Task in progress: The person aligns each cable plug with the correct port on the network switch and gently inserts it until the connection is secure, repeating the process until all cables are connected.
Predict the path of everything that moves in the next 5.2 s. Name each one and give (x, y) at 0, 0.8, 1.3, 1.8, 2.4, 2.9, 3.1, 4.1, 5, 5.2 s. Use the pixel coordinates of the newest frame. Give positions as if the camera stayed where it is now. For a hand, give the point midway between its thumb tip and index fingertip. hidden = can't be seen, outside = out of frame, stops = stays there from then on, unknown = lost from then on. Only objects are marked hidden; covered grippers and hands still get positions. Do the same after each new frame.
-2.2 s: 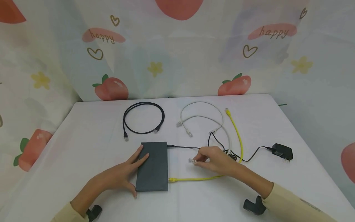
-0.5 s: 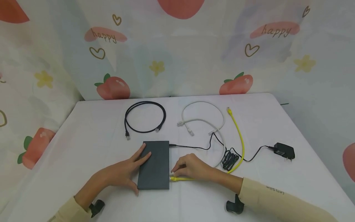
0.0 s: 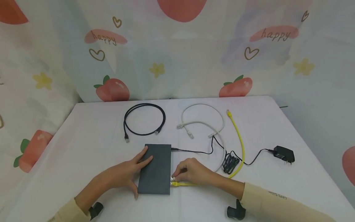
thin white ethernet cable: (201, 104) (201, 104) (201, 104) (201, 104) (201, 104) (202, 103) (204, 104) (205, 106) (215, 115) (219, 120)
right hand: (181, 179) (179, 179) (185, 167) (222, 128) (224, 132) (224, 128) (223, 127) (232, 107) (222, 134) (217, 141)

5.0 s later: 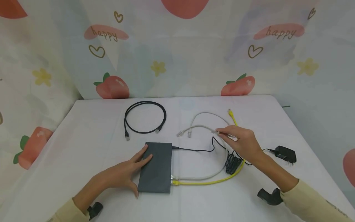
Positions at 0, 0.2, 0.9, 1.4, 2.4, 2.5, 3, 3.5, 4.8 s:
thin white ethernet cable: (216, 115) (220, 119) (227, 133) (227, 136) (227, 142) (228, 143) (228, 143) (228, 144) (215, 129)
right hand: (224, 134) (219, 141) (203, 163) (195, 169) (184, 173) (184, 174) (183, 173) (182, 173) (177, 148)

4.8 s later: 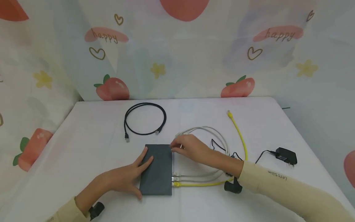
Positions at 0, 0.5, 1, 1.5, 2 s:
right hand: (177, 149) (166, 127) (165, 130) (165, 129) (152, 131)

